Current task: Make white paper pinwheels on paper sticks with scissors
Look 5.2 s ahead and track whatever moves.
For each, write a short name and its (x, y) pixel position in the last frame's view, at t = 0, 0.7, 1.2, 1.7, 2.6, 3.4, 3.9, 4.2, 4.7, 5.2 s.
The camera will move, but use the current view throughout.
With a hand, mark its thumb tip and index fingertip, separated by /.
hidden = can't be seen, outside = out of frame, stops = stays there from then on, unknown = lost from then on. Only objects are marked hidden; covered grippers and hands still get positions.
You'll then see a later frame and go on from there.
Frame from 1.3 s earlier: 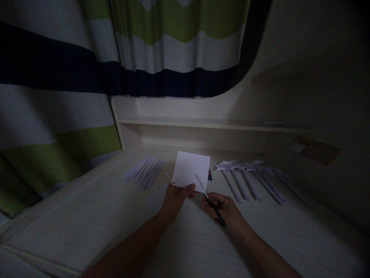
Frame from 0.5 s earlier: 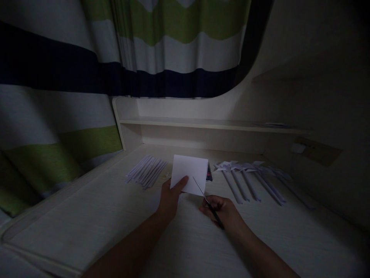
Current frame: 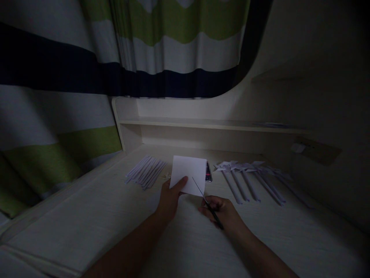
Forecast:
white square paper sheet: (189, 175) (201, 191) (204, 193) (207, 182) (184, 166) (188, 168) (187, 168) (187, 168) (189, 169) (191, 170)
black-handled scissors: (209, 205) (236, 183) (229, 191) (234, 187) (209, 206) (208, 204) stops
left hand: (185, 179)/(187, 177) (196, 190)/(197, 189) (193, 185)/(196, 186) (206, 200)/(209, 200) (185, 178)/(186, 178) (189, 179)/(195, 185) (193, 182)/(195, 185) (193, 183)/(195, 185) (195, 184)/(197, 188) (196, 185)/(198, 191)
right hand: (198, 209)/(202, 208) (227, 182)/(224, 178) (218, 195)/(219, 186) (221, 188)/(225, 181) (199, 210)/(199, 206) (199, 209)/(199, 205) stops

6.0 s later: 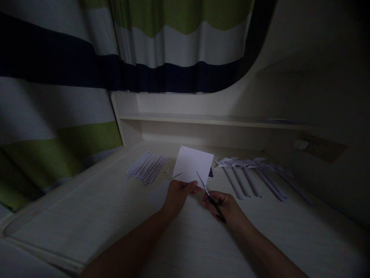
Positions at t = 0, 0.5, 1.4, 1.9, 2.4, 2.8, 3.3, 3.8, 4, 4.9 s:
white square paper sheet: (193, 166) (190, 167) (207, 192) (208, 179) (203, 174) (186, 164) (187, 163) stops
black-handled scissors: (210, 198) (209, 202) (229, 184) (230, 183) (225, 187) (208, 200) stops
left hand: (198, 182)/(200, 188) (191, 176)/(194, 182) (203, 197)/(204, 195) (192, 176)/(198, 178) (203, 188)/(205, 191) (190, 176)/(189, 181) (192, 176)/(190, 181) (193, 177)/(191, 182) stops
right hand: (200, 202)/(205, 203) (199, 207)/(201, 202) (220, 187)/(221, 179) (220, 186)/(223, 178) (214, 188)/(216, 182) (199, 204)/(199, 199) (199, 206)/(198, 201) stops

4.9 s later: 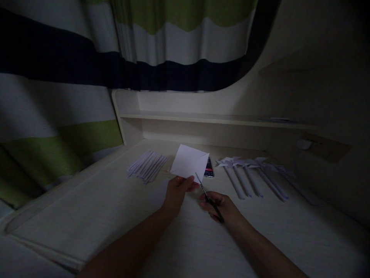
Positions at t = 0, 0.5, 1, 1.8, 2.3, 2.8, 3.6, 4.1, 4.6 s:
white square paper sheet: (190, 163) (191, 165) (193, 164) (195, 165) (194, 164) (194, 168) (177, 164) (169, 165) (183, 173)
black-handled scissors: (209, 198) (210, 198) (210, 198) (210, 197) (211, 197) (214, 198) (214, 197) (206, 199) (201, 206)
left hand: (194, 177)/(195, 182) (197, 178)/(197, 184) (198, 179)/(198, 185) (198, 180)/(200, 186) (199, 180)/(201, 186) (182, 167)/(184, 165) (179, 167)/(178, 163) (169, 168)/(168, 166) (183, 174)/(182, 171)
right hand: (200, 202)/(201, 201) (200, 201)/(201, 200) (201, 201)/(202, 199) (201, 200)/(203, 201) (201, 200)/(204, 201) (207, 202)/(209, 202) (207, 201)/(208, 196) (210, 203)/(208, 202) (205, 208)/(204, 211)

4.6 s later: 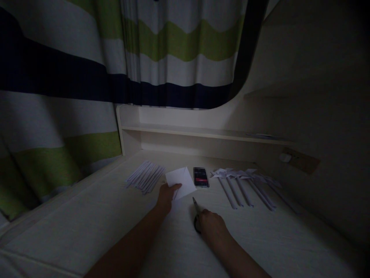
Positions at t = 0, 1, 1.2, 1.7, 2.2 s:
white square paper sheet: (181, 183) (202, 201) (203, 202) (199, 201) (199, 201)
black-handled scissors: (198, 214) (205, 224) stops
left hand: (181, 185)/(180, 181) (201, 203)/(204, 200) (202, 203)/(204, 199) (203, 203)/(206, 197) (203, 204)/(205, 202)
right hand: (201, 218)/(201, 221) (218, 191)/(214, 190) (218, 195)/(214, 194) (211, 206)/(204, 199) (209, 206)/(203, 201)

